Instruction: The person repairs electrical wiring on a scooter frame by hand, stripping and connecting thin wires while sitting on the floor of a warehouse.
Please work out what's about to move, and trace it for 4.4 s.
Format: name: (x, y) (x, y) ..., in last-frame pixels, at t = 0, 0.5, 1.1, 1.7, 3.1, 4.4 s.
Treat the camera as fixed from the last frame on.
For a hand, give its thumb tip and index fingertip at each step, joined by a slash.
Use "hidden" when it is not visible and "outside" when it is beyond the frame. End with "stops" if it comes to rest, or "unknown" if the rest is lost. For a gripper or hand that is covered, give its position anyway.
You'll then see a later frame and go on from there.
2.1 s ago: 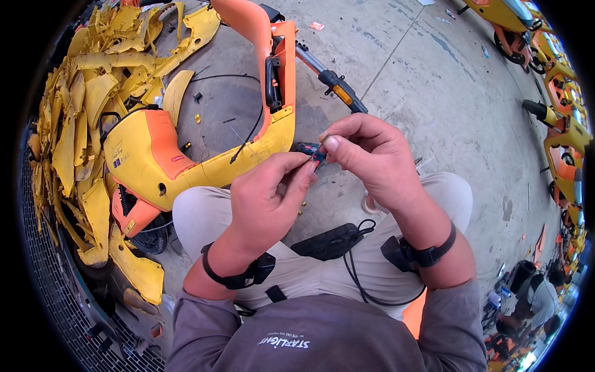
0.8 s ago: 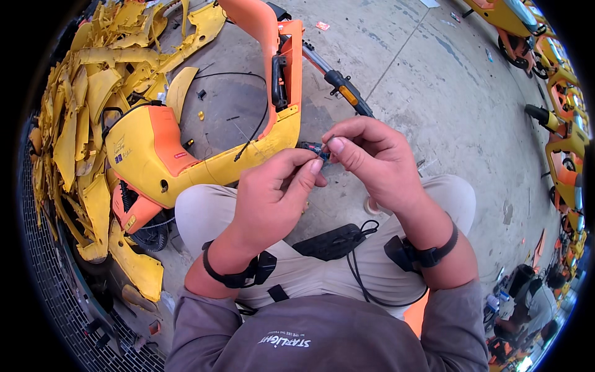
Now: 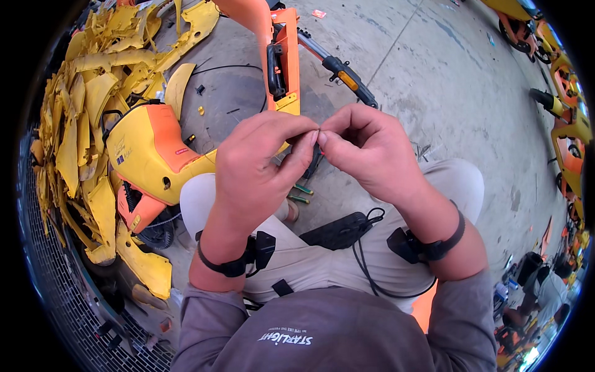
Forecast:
thin metal wire: (319, 130) (320, 130) (314, 135) (307, 131) (308, 127) (326, 114)
right hand: (323, 138)/(324, 140) (326, 138)/(327, 140) (320, 148)/(322, 146) (304, 152)/(311, 142) (306, 147)/(306, 138) (323, 121)/(312, 127)

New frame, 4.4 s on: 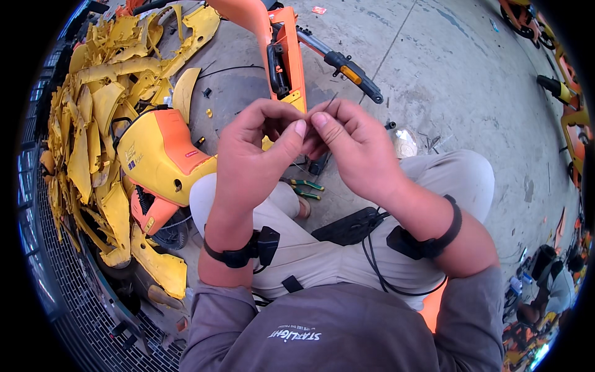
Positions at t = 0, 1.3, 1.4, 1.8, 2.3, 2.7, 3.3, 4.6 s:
thin metal wire: (321, 110) (348, 94) (343, 95) (345, 87) (341, 90) (338, 93) (336, 86) (359, 82)
left hand: (298, 124)/(297, 115) (299, 125)/(299, 115) (301, 123)/(299, 113) (292, 125)/(293, 116) (304, 116)/(299, 109) (298, 121)/(296, 115) (287, 125)/(284, 130) (288, 121)/(287, 125)
right hand: (318, 117)/(309, 124) (364, 82)/(357, 80) (352, 87)/(347, 84) (366, 70)/(358, 70) (356, 73)/(347, 78) (371, 63)/(357, 72) (384, 58)/(372, 62) (390, 63)/(376, 68)

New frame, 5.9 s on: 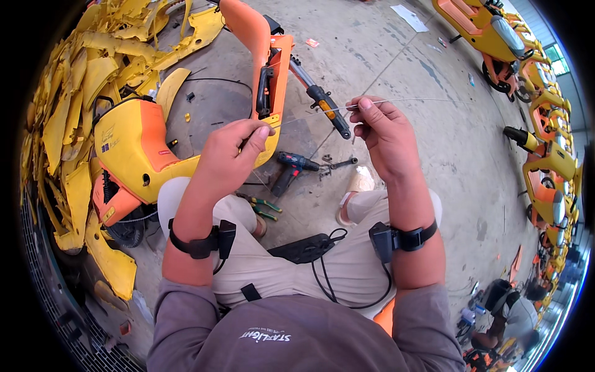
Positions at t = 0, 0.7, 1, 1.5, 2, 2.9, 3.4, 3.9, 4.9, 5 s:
thin metal wire: (340, 108) (340, 110) (335, 118) (343, 115) (342, 112) (341, 106) (325, 117) (332, 116) (335, 112) (339, 110)
left hand: (267, 134)/(265, 133) (267, 144)/(266, 140) (273, 138)/(270, 133) (266, 140)/(263, 143) (276, 140)/(273, 137) (268, 142)/(266, 144) (268, 136)/(264, 134) (266, 133)/(263, 128) (276, 142)/(274, 142) (275, 143)/(274, 142)

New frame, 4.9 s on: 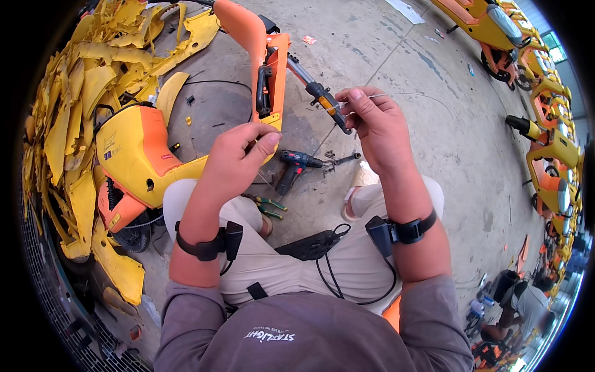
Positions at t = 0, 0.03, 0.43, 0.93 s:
left hand: (276, 141)/(274, 140) (275, 141)/(274, 140) (276, 135)/(270, 131) (266, 130)/(268, 129)

